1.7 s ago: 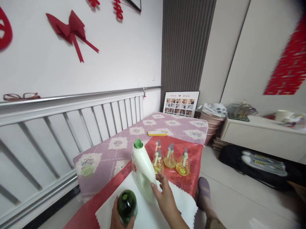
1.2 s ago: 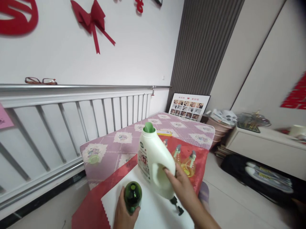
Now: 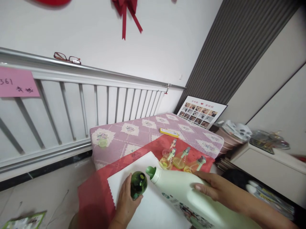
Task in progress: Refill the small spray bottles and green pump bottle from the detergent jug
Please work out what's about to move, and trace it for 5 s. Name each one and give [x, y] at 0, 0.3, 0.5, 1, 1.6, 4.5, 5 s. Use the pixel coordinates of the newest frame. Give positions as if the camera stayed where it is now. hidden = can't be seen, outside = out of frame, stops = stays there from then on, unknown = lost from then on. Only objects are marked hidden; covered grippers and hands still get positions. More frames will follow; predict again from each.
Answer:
pale green detergent jug: [193, 198] [193, 200] [192, 198] [191, 196] [190, 192] hidden hidden

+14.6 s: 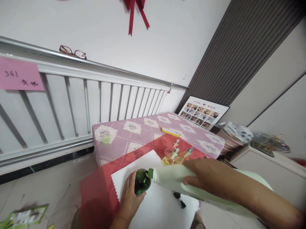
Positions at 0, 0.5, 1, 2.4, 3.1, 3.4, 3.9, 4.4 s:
pale green detergent jug: [195, 183] [195, 181] [194, 181] [193, 180] [193, 179] [192, 178] stops

